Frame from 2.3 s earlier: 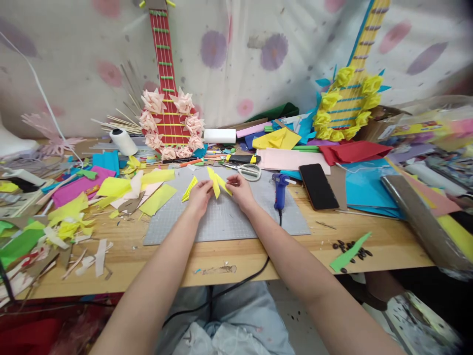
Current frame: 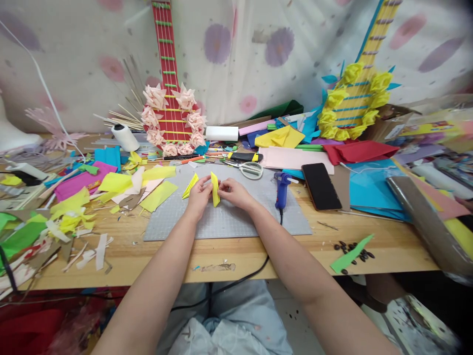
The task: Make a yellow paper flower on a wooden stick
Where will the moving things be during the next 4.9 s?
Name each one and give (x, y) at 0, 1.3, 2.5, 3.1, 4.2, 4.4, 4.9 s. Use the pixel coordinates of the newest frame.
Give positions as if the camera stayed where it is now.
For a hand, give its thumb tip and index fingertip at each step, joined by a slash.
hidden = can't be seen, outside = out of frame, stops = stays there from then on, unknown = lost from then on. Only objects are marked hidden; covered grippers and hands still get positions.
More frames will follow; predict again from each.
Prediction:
folded yellow paper strip: (216, 187) (223, 185) stops
folded yellow paper strip: (190, 186) (190, 186) (190, 186) (190, 186) (191, 187) (191, 187) (205, 177)
left hand: (214, 183)/(213, 175) (222, 187)/(226, 190) (224, 192)/(227, 194) (224, 190)/(224, 194) unknown
right hand: (217, 192)/(220, 194) (224, 178)/(228, 182) (227, 175)/(225, 173) (224, 177)/(222, 170) (226, 179)/(229, 184) stops

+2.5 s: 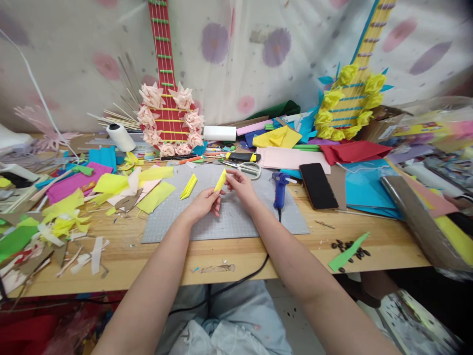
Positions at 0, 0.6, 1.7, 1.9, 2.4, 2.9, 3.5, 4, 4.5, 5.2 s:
folded yellow paper strip: (220, 181) (219, 180) (222, 182) (221, 182) (220, 183) (218, 183) (204, 189) (205, 188) (209, 185) (209, 187)
folded yellow paper strip: (188, 186) (188, 186) (189, 187) (190, 188) (203, 178) (194, 184) (198, 194) hidden hidden hidden
right hand: (225, 176)/(224, 173) (222, 178)/(220, 170) (224, 180)/(227, 184) (223, 180)/(227, 185) (221, 182)/(226, 185) (220, 182)/(225, 185) (205, 187)/(210, 190) (207, 188)/(210, 186) (213, 181)/(216, 183) (211, 182)/(211, 179)

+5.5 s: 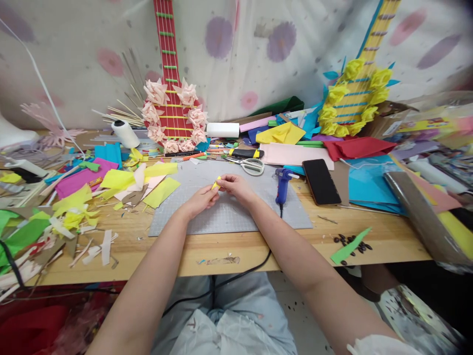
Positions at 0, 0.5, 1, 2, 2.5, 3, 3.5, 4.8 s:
right hand: (216, 180)/(219, 185) (214, 178)/(218, 184) (221, 173)/(223, 178) (213, 181)/(217, 185) (217, 177)/(222, 183) (223, 171)/(225, 178) (219, 175)/(225, 181) (216, 183)/(219, 187)

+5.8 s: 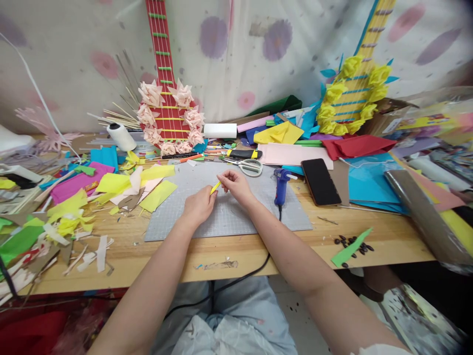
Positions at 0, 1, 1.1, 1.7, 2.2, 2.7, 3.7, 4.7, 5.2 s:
folded yellow paper strip: (215, 187) (195, 167) (189, 163) (184, 166) (182, 165) (180, 165) (178, 161) (177, 165) (179, 166)
small tape roll: hidden hidden hidden hidden hidden hidden hidden (234, 134) (225, 182)
black and yellow utility knife: (242, 154) (242, 154) (242, 154) (242, 154) (242, 154) (242, 154) (220, 163) (223, 155) (223, 155)
brown cardboard piece: hidden hidden hidden hidden hidden hidden (241, 153) (234, 147) (231, 140)
left hand: (216, 193)/(214, 198) (202, 169)/(204, 178) (195, 165)/(199, 172) (190, 167)/(195, 175) (187, 167)/(194, 174) (183, 166)/(190, 167) (182, 163)/(189, 161) (181, 164)/(187, 164) (183, 167)/(189, 167)
right hand: (216, 175)/(221, 180) (217, 172)/(219, 174) (218, 170)/(220, 172) (221, 174)/(219, 175) (222, 174)/(220, 174) (224, 173)/(222, 169) (220, 169)/(224, 165) (232, 131)/(236, 124) (225, 172)/(225, 170)

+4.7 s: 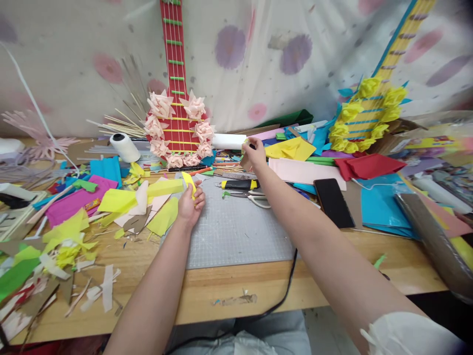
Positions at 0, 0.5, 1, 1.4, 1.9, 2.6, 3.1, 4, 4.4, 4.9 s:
folded yellow paper strip: (189, 183) (191, 185) (189, 189) (209, 191) (216, 195) (207, 193) stops
small tape roll: (246, 148) (239, 202) (239, 181) (229, 201) (231, 201) (226, 201) (225, 200) (228, 207) stops
left hand: (193, 182)/(200, 182) (195, 186)/(202, 187) (194, 189)/(201, 189) (219, 197)/(221, 196) (231, 207)/(225, 201) (225, 203)/(217, 200) (224, 203)/(216, 200) (225, 207)/(220, 206) stops
right hand: (245, 145)/(248, 137) (240, 192)/(239, 188) (240, 175)/(239, 173) (234, 197)/(230, 191) (229, 201)/(235, 196) (232, 199)/(232, 197) (233, 202)/(232, 189) (228, 206)/(226, 204) (228, 205)/(228, 205) (233, 199)/(227, 199)

